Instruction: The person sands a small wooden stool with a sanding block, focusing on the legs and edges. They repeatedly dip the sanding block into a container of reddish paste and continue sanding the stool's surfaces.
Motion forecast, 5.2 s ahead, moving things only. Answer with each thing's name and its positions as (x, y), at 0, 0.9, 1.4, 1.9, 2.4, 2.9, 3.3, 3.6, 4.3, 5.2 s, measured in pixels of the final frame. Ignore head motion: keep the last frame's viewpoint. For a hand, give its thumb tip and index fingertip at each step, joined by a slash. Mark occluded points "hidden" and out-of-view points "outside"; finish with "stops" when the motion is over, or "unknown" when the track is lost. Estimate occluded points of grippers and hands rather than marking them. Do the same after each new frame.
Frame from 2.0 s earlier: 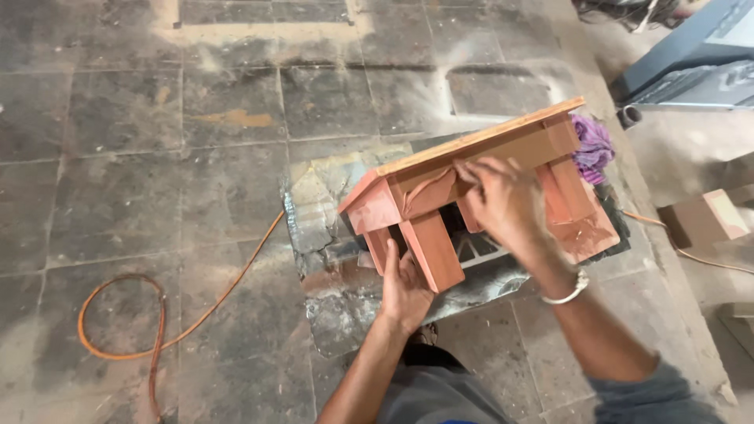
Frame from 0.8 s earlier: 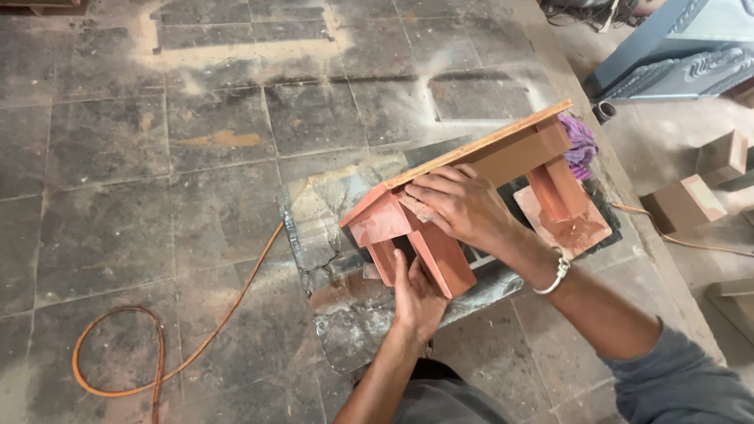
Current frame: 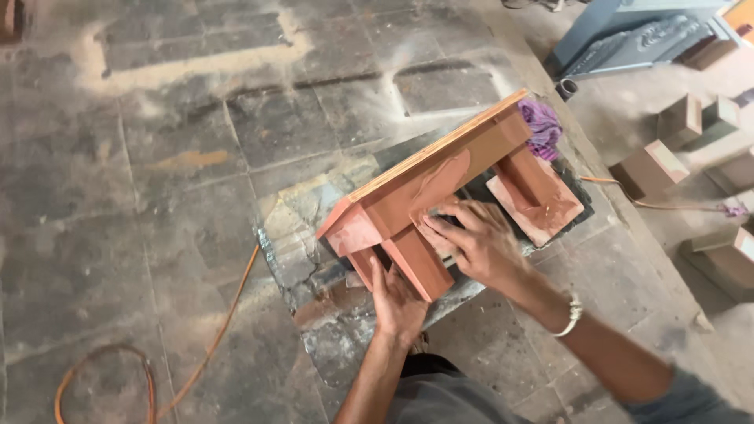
small reddish wooden stool: (430, 192) (428, 189) (431, 194) (428, 197) (443, 178) (443, 178) (443, 178) (443, 178) (453, 174) (466, 165)
paste-covered flat sanding card: (436, 232) (504, 154) (528, 134) (467, 206) (537, 204) (535, 214) (510, 216) (524, 222) (514, 219) (534, 236)
left hand: (369, 260)/(410, 244) (372, 254)/(412, 242) (395, 266)/(439, 260) (492, 271)/(516, 275) (538, 232)/(536, 230) (513, 224)/(521, 203) (497, 226)/(496, 207) (510, 228)/(509, 208) (504, 224)/(502, 207) (515, 231)/(516, 212)
right hand: (446, 236)/(431, 215) (508, 150)/(491, 128) (533, 130)/(535, 123) (480, 214)/(471, 213) (559, 214)/(545, 212) (579, 209)/(573, 186) (585, 201)/(572, 190) (579, 151)/(559, 134) (555, 163)/(547, 135) (572, 217)/(557, 181)

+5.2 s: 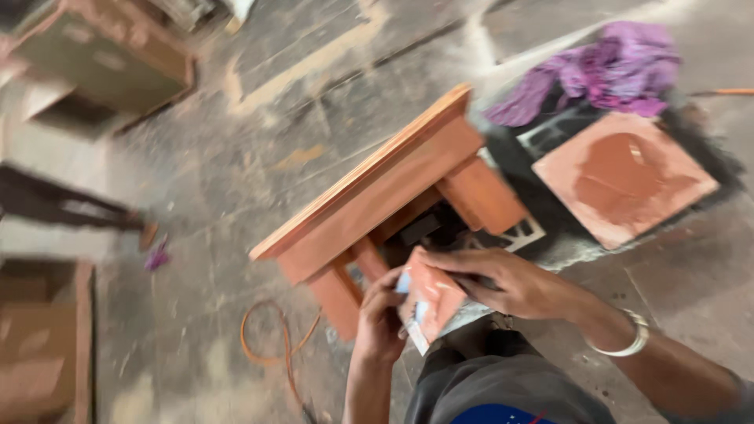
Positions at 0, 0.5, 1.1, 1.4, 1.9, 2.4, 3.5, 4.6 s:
small reddish wooden stool: (383, 206) (383, 206) (392, 206) (407, 197) (407, 197) (407, 197) (407, 197) (376, 221)
paste-covered flat sanding card: (429, 299) (364, 336) (263, 363) (253, 361) (266, 363) (250, 371) (245, 378) (305, 314)
left hand: (396, 296)/(415, 268) (330, 340)/(348, 313) (239, 365)/(260, 337) (229, 362)/(251, 337) (239, 360)/(266, 335) (226, 370)/(253, 343) (223, 379)/(250, 351) (278, 315)/(297, 291)
right hand: (458, 288)/(428, 247) (397, 328)/(343, 323) (280, 340)/(288, 291) (265, 332)/(294, 282) (269, 317)/(315, 279) (269, 316)/(316, 281) (252, 344)/(259, 300) (393, 260)/(387, 215)

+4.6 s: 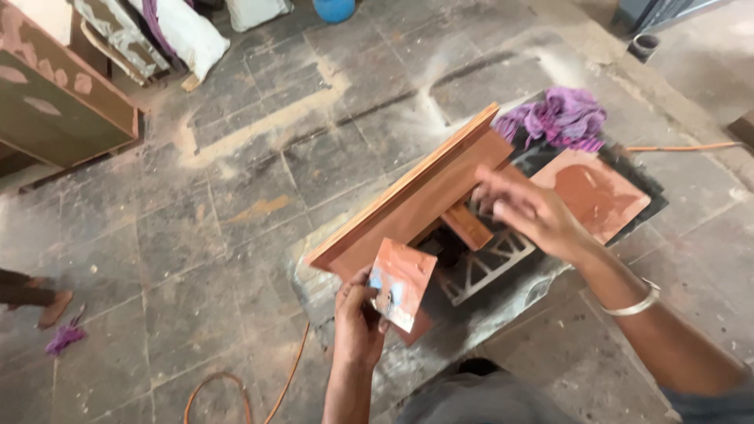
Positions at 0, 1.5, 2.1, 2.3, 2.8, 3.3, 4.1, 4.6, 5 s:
paste-covered flat sanding card: (401, 283) (461, 238) (444, 242) (428, 235) (428, 258) (399, 282) (348, 297) (339, 309) (321, 310)
left hand: (372, 288)/(388, 262) (434, 237)/(446, 218) (413, 236)/(424, 221) (403, 245)/(410, 222) (401, 269)/(408, 243) (373, 292)/(382, 262) (322, 309)/(333, 279) (313, 318)/(328, 287) (296, 319)/(312, 291)
right hand: (499, 209)/(484, 173) (477, 191)/(456, 161) (499, 221)/(461, 229) (503, 171)/(476, 150) (482, 147)/(489, 104) (428, 195)/(420, 155) (411, 197)/(411, 153) (399, 241)/(393, 193) (385, 225)/(392, 172)

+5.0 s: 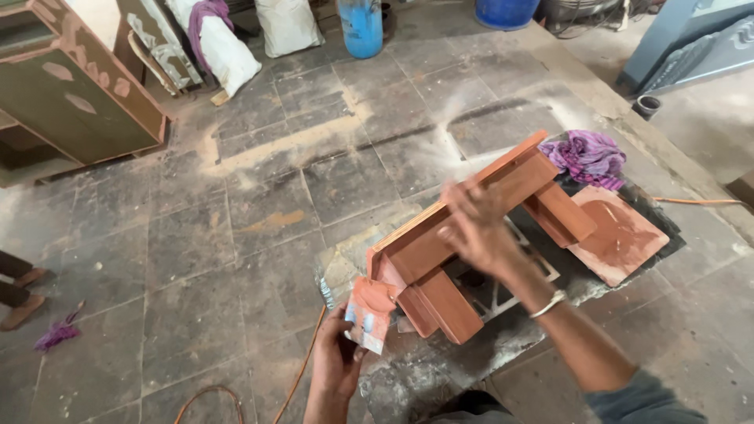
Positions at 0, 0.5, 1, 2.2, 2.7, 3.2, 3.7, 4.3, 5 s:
small reddish wooden stool: (474, 228) (464, 233) (464, 233) (464, 233) (464, 233) (464, 233) (464, 233) (446, 242) (445, 238)
paste-covered flat sanding card: (370, 314) (402, 339) (399, 307) (330, 330) (335, 343) (366, 362) (385, 343) (473, 305) (523, 269)
left hand: (346, 321)/(360, 296) (379, 336)/(401, 312) (369, 307)/(380, 285) (306, 340)/(318, 316) (312, 352)/(327, 327) (339, 356)/(357, 326) (355, 342)/(374, 312) (446, 312)/(456, 278) (508, 270)/(513, 244)
right hand: (440, 232)/(447, 185) (454, 321)/(411, 303) (459, 332)/(420, 309) (370, 309)/(364, 251) (400, 269)/(411, 214) (377, 340)/(347, 300) (409, 270)/(374, 239) (540, 180)/(518, 143) (577, 244)/(554, 232)

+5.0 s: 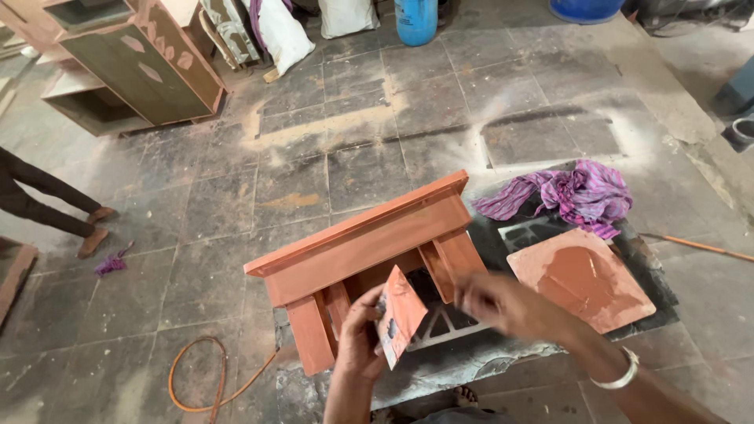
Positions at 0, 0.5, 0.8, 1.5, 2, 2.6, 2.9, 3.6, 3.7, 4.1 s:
small reddish wooden stool: (368, 261) (368, 261) (368, 261) (368, 261) (368, 261) (383, 239) (387, 240) (363, 209) stops
paste-covered flat sanding card: (399, 314) (376, 327) (357, 331) (407, 329) (459, 314) (455, 318) (468, 278) (456, 255) (449, 251) (450, 260)
left hand: (380, 312)/(403, 286) (350, 321)/(375, 299) (332, 322)/(359, 302) (376, 318)/(406, 299) (447, 333)/(447, 316) (418, 251)/(378, 198) (378, 229)/(371, 180) (357, 179)/(340, 139) (363, 187)/(337, 139) (383, 191)/(338, 148)
right hand: (460, 304)/(447, 284) (456, 209)/(455, 184) (431, 232)/(437, 198) (442, 332)/(414, 286) (472, 339)/(461, 319) (467, 322)/(464, 319) (478, 287)/(475, 281) (480, 276)/(469, 259) (474, 266)/(464, 252) (454, 266)/(447, 264)

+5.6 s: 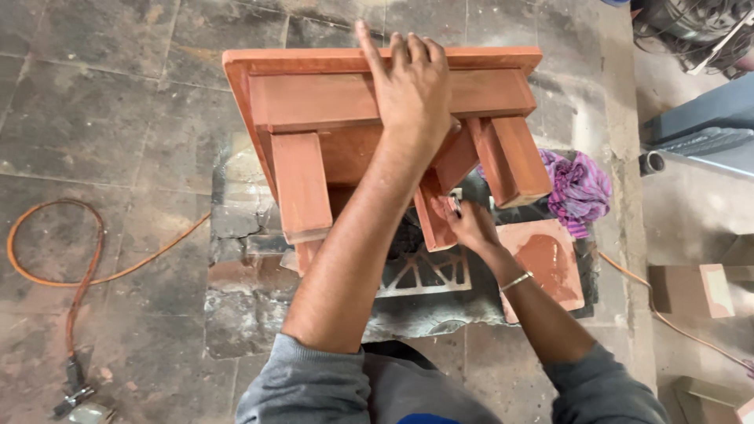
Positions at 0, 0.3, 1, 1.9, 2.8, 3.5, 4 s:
small reddish wooden stool: (389, 135) (390, 140) (390, 119) (387, 124) (392, 132) (389, 141) (386, 140)
paste-covered flat sanding card: (447, 208) (431, 203) (440, 204) hidden hidden hidden hidden
left hand: (425, 94)/(422, 35) (425, 91)/(419, 40) (413, 77)/(417, 36) (408, 81)/(406, 49) (415, 92)/(413, 52) (421, 93)/(419, 50) (422, 98)/(411, 67)
right hand: (446, 207)/(451, 207) (426, 196)/(437, 194) (444, 207)/(450, 210) (430, 192)/(437, 194) (419, 212)/(434, 203) (407, 186)/(424, 166) (426, 204)/(442, 179)

